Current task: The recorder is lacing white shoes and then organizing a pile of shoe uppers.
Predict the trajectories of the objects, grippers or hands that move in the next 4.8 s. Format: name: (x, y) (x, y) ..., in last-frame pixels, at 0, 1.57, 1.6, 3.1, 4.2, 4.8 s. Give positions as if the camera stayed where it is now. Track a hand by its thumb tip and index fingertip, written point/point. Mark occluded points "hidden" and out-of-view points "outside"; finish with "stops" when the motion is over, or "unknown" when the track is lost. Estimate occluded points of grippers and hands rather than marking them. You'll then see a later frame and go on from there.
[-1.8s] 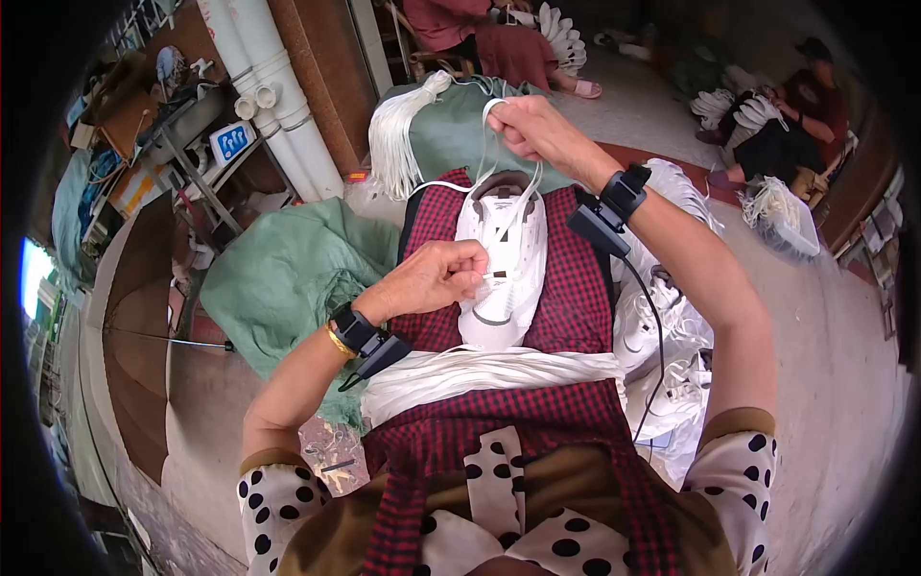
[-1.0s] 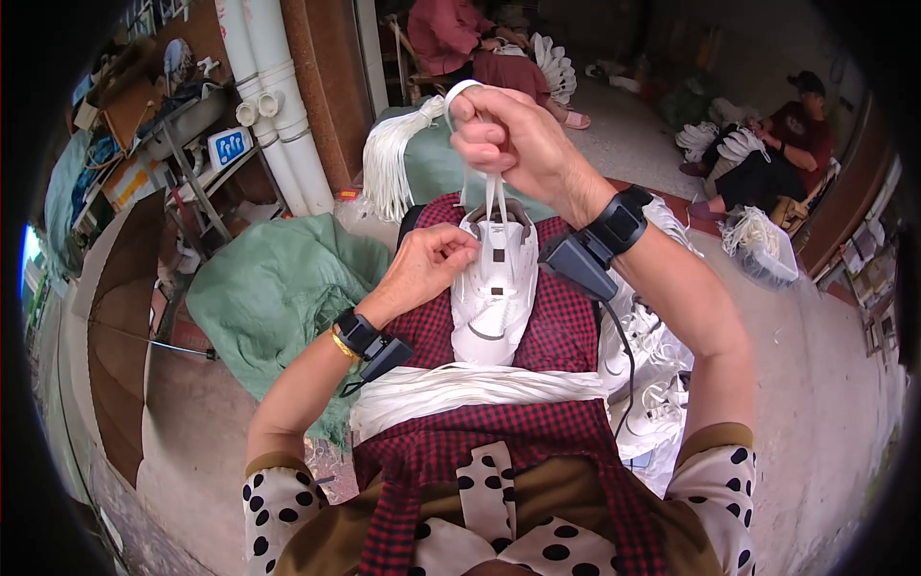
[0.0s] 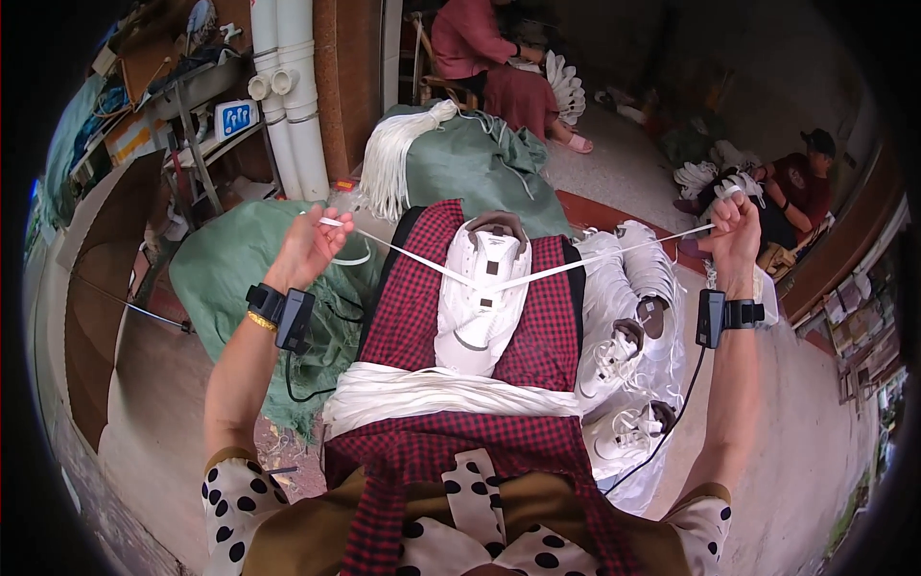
flat white shoelace: (485, 287) (499, 300) (503, 299) (481, 306) (485, 304) (483, 316)
left hand: (318, 205)/(334, 210) (108, 218)/(110, 202) (102, 221)/(105, 202) (456, 280)/(458, 276) (456, 286)/(459, 279) (469, 292)/(463, 282)
right hand: (741, 194)/(738, 200) (813, 324)/(815, 315) (819, 325)/(821, 314) (514, 296)/(516, 287) (531, 301)/(516, 297) (510, 305)/(528, 296)

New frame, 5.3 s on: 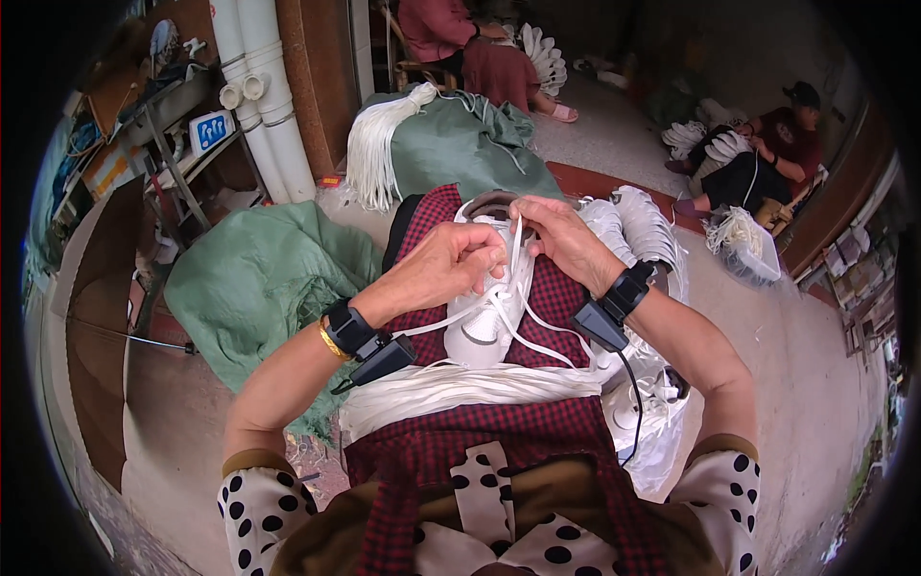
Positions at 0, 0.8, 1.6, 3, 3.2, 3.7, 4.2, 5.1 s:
flat white shoelace: (495, 297) (493, 288) (495, 273) (491, 275) (488, 274) (491, 269) (513, 273) (487, 275)
left hand: (500, 252)/(502, 266) (475, 219)/(484, 241) (463, 295)/(465, 274) (428, 252)/(425, 244) (412, 255)/(412, 244) (236, 219)/(233, 213) (153, 222)/(152, 208) (448, 264)/(454, 253)
right hand: (519, 202)/(508, 218) (518, 250)/(518, 247) (537, 270)/(543, 263) (532, 289)/(529, 264) (542, 282)/(538, 270) (728, 213)/(723, 199) (807, 246)/(811, 235) (519, 273)/(521, 264)

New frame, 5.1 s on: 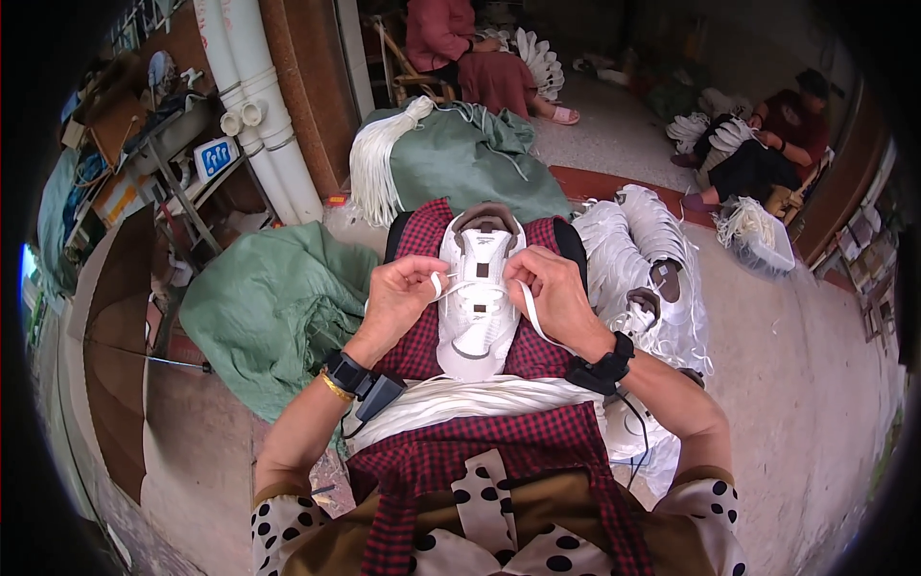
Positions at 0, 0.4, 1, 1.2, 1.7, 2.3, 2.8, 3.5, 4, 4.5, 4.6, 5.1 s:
flat white shoelace: (481, 288) (480, 286) (487, 291) (490, 292) (485, 282) (496, 288) (496, 292) (504, 295) (502, 296) (497, 291) (495, 291) (508, 279)
left hand: (443, 279)/(448, 268) (439, 281)/(447, 258) (435, 281)/(462, 265) (442, 285)/(446, 268) (446, 266)/(463, 259) (468, 260)/(464, 266) (461, 270)/(457, 268) (476, 271)/(478, 268) (477, 273)/(473, 237) (489, 275)/(501, 217) (489, 275)/(501, 223) (488, 264)/(498, 221)
right hand: (512, 284)/(513, 275) (507, 279)/(509, 272) (523, 237)/(515, 230) (474, 266)/(479, 250) (538, 230)/(544, 216) (496, 238)/(495, 218) (480, 231)/(469, 224) (484, 232)/(469, 222) (487, 238)/(473, 226) (521, 270)/(519, 243) (514, 276)/(513, 242) (589, 225)/(590, 218)

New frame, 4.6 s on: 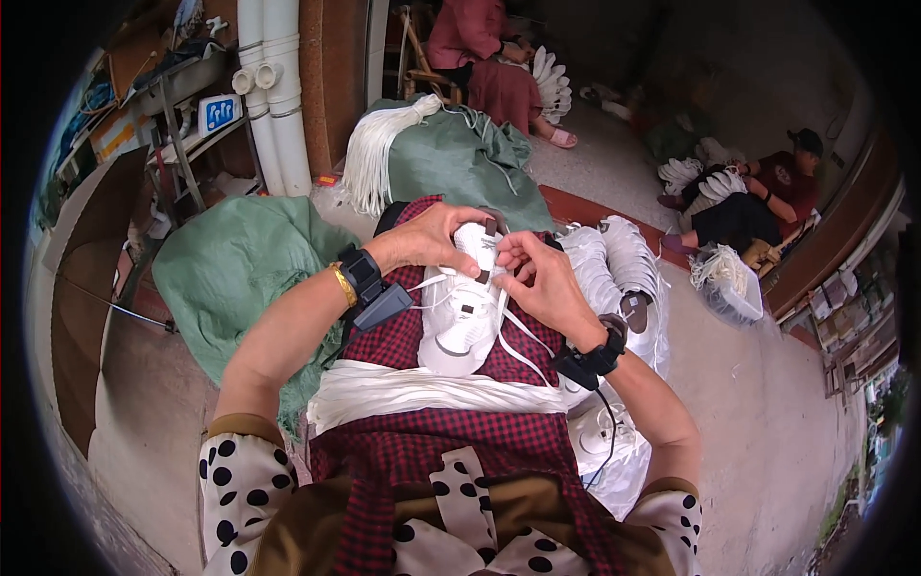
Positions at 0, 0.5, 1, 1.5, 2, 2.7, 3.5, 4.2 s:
flat white shoelace: (479, 292) (492, 284) (495, 292) (492, 294) (485, 296) (430, 270) (482, 289) (477, 287)
left hand: (476, 276)/(493, 230) (476, 266)/(491, 227) (478, 282)/(478, 278) (477, 290)/(481, 285) (455, 263)/(466, 251) (370, 227)/(378, 226) (477, 271)/(472, 263) (469, 264)/(468, 261)
right hand: (500, 281)/(505, 249) (578, 245)/(579, 239) (503, 297)/(516, 293) (505, 292)/(510, 297) (503, 300)/(504, 265) (425, 253)/(426, 254) (505, 279)/(501, 273) (498, 276)/(504, 275)

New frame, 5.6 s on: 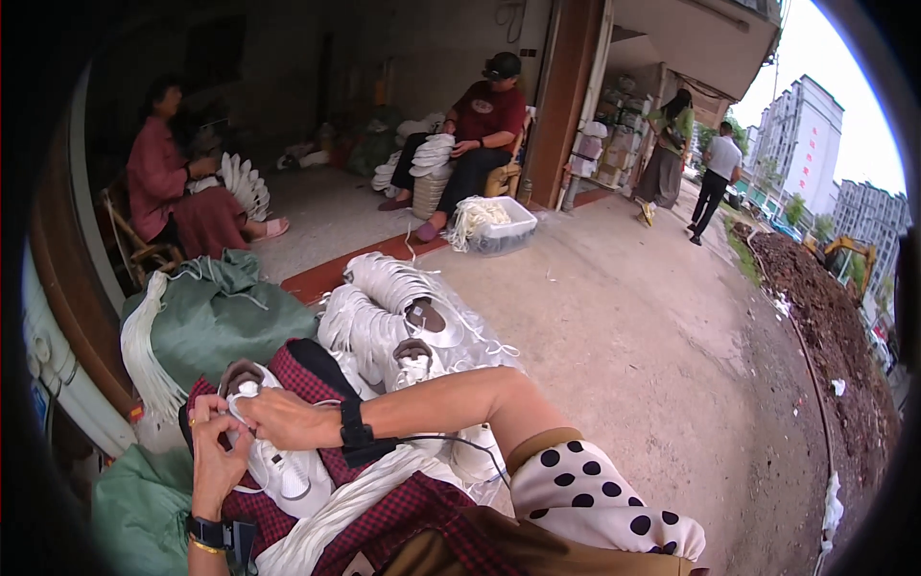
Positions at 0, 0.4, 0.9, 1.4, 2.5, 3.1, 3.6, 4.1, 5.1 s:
flat white shoelace: (266, 452) (238, 445) (241, 438) (240, 436) (259, 434) (263, 427) stops
left hand: (245, 439)/(239, 433) (176, 462)/(170, 450) unknown
right hand: (260, 429)/(258, 418) (248, 422)/(265, 414) (250, 411)/(254, 425) (245, 397)/(252, 417) (235, 423)/(239, 441) (348, 292)/(338, 307) (340, 319)/(330, 331) (350, 307)/(344, 314) (305, 375)/(297, 365)

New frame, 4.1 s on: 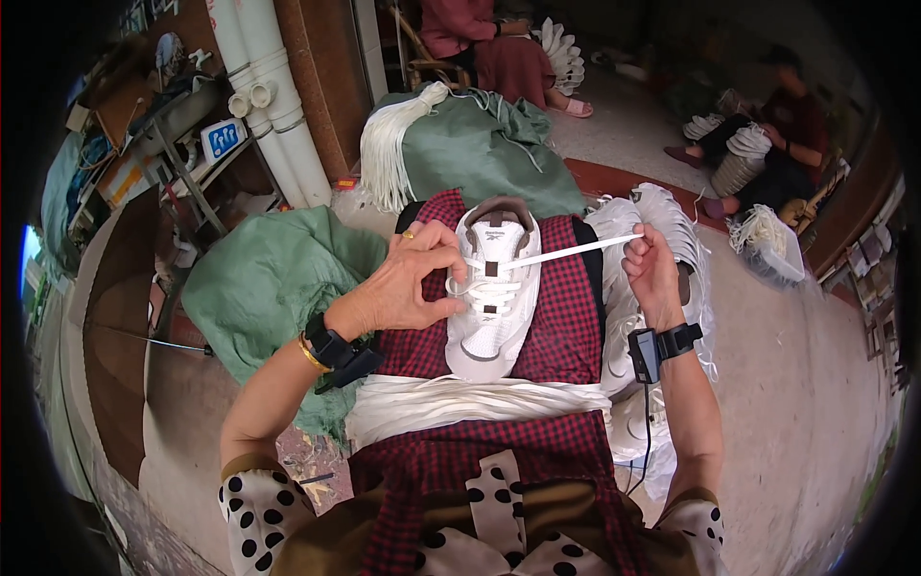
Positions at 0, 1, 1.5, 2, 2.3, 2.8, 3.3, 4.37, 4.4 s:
left hand: (454, 296)/(447, 279) (455, 262)/(442, 259) (442, 266)/(447, 256) (302, 247)/(305, 237) (196, 252)/(194, 245) (311, 217)/(314, 202) (458, 253)/(463, 249) (466, 261)/(467, 255) (467, 260)/(467, 254)
right hand: (647, 227)/(637, 229) (574, 257)/(572, 243) (538, 274)/(543, 268) (658, 275)/(657, 268) (752, 283)/(752, 275) (653, 267)/(652, 254) (531, 263)/(533, 258) (524, 262)/(525, 251) (524, 262)/(524, 250)

